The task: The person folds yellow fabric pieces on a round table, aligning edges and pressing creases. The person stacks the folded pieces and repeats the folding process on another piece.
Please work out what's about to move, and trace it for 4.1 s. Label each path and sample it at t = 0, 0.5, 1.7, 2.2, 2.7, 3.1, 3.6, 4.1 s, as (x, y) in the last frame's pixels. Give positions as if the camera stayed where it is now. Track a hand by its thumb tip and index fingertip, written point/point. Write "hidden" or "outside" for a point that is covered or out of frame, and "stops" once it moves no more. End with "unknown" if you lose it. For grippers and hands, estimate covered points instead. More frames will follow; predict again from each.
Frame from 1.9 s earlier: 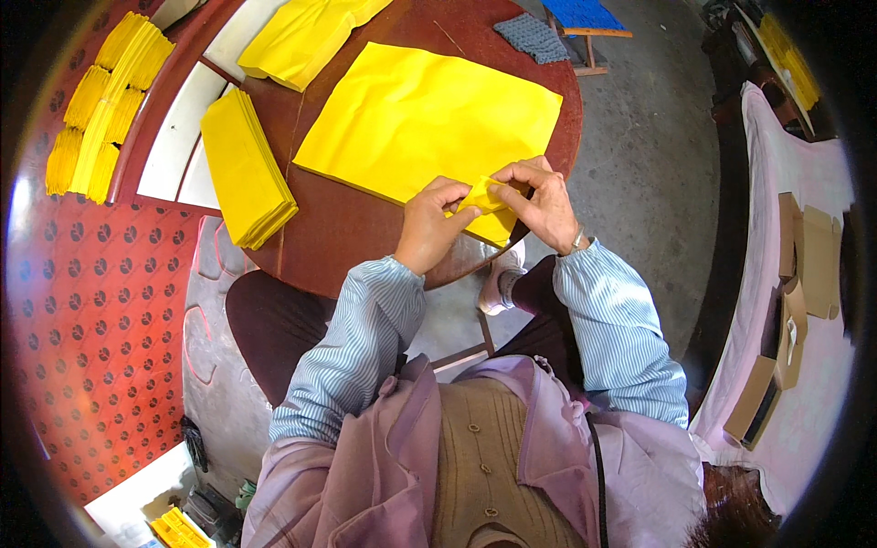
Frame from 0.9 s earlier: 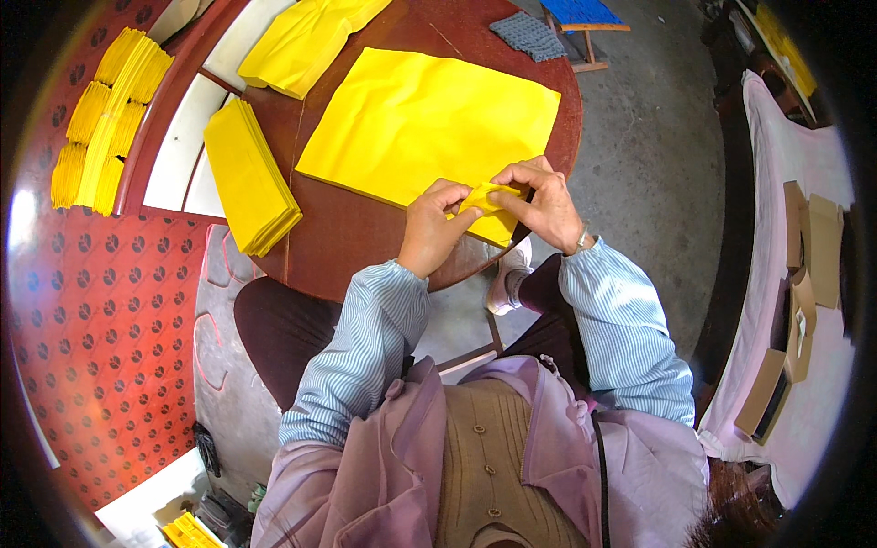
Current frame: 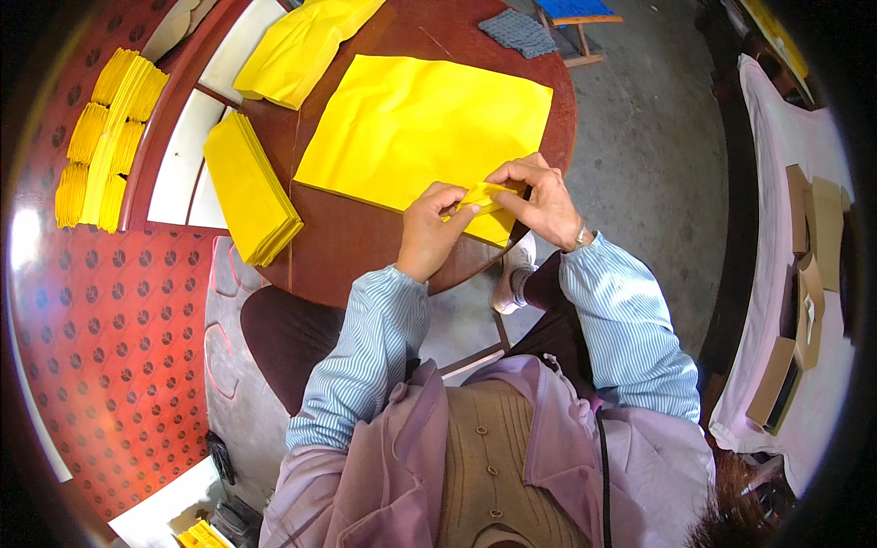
right hand: (496, 194)/(492, 183) (490, 190)/(492, 184) (485, 195)/(493, 186) (516, 194)/(518, 185) (513, 232)/(510, 222) (514, 220)/(518, 213) (518, 217)/(522, 218) (529, 55)/(530, 37)

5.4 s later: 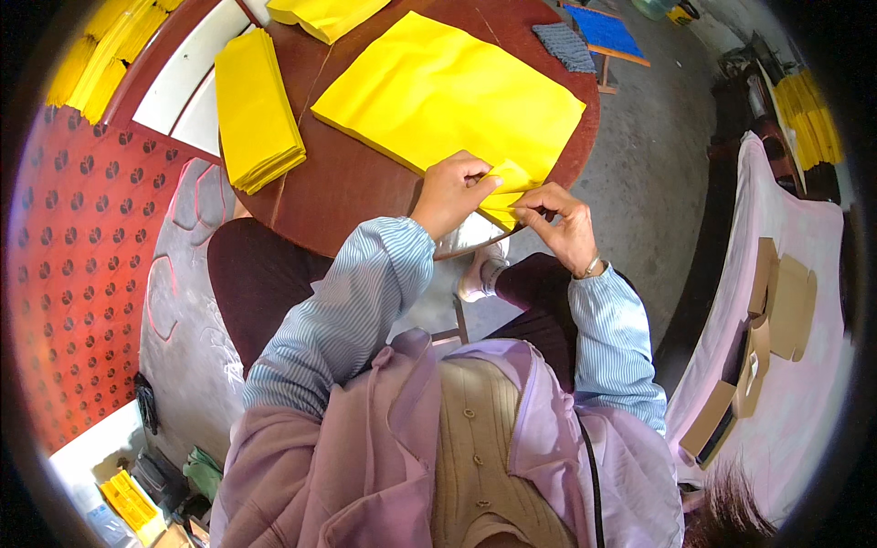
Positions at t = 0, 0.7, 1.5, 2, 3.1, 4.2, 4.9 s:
right hand: (520, 213)/(522, 207) (524, 212)/(520, 198) (519, 198)/(522, 192) (517, 177)/(524, 169) (519, 219)/(520, 209) (512, 181)/(516, 173) (506, 176)/(513, 173)

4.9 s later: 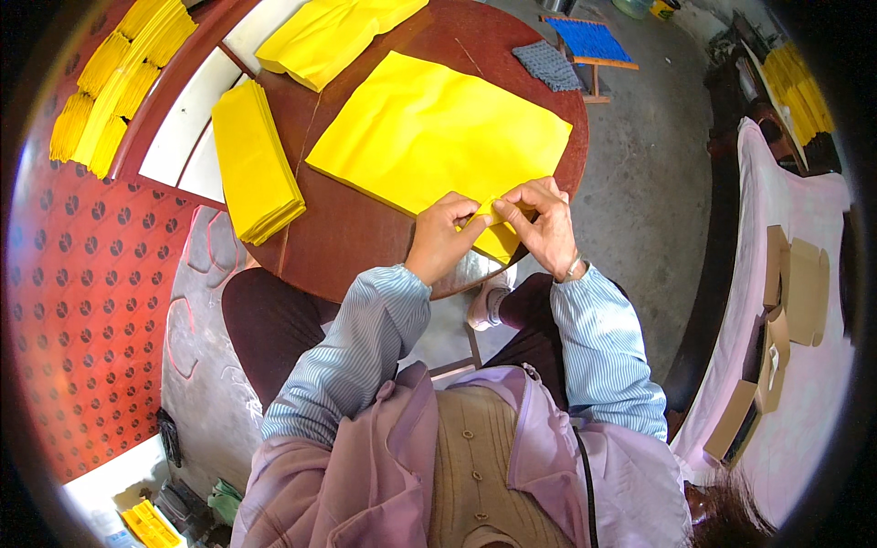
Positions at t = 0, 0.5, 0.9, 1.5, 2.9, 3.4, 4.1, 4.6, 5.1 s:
bunch of thin yellow fabric sheets: (440, 144) (440, 144) (439, 144) (455, 143) (452, 172) stops
large stack of flat yellow fabric sheets: (437, 152) (437, 152) (437, 152) (449, 155) (457, 165) stops
left hand: (486, 221)/(479, 215) (488, 222)/(480, 216) (486, 220)/(481, 215) (372, 132)/(358, 98) (365, 175)/(358, 139) (368, 168)/(348, 131) (366, 169)/(340, 135) (368, 156)/(340, 124) (376, 152)/(381, 128)
right hand: (498, 210)/(505, 205) (491, 215)/(499, 203) (495, 225)/(500, 206) (501, 243)/(497, 223) (556, 195)/(556, 194) (568, 180)/(574, 188) stops

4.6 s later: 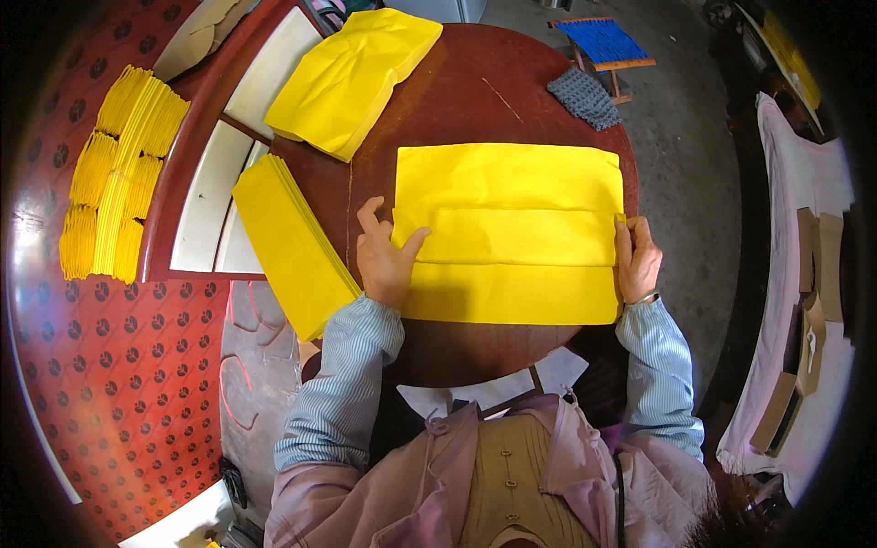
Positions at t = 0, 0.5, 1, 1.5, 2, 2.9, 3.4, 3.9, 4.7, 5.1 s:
bunch of thin yellow fabric sheets: (506, 236) (508, 234) (513, 229) (517, 225) (514, 224) (517, 227) (516, 225) (512, 225) (522, 223) (542, 233)
left hand: (418, 231)/(381, 201) (426, 228)/(428, 204) (491, 239)/(463, 193) (498, 239)/(471, 192) (492, 245)/(467, 195) unknown
right hand: (621, 224)/(624, 231) (618, 225)/(619, 226) (616, 221)/(619, 221) (508, 253)/(527, 209) (589, 252)/(631, 218) (611, 241)/(615, 223) (616, 243)/(617, 226) (564, 254)/(591, 214) (619, 311)/(617, 290) (598, 325)/(597, 312)

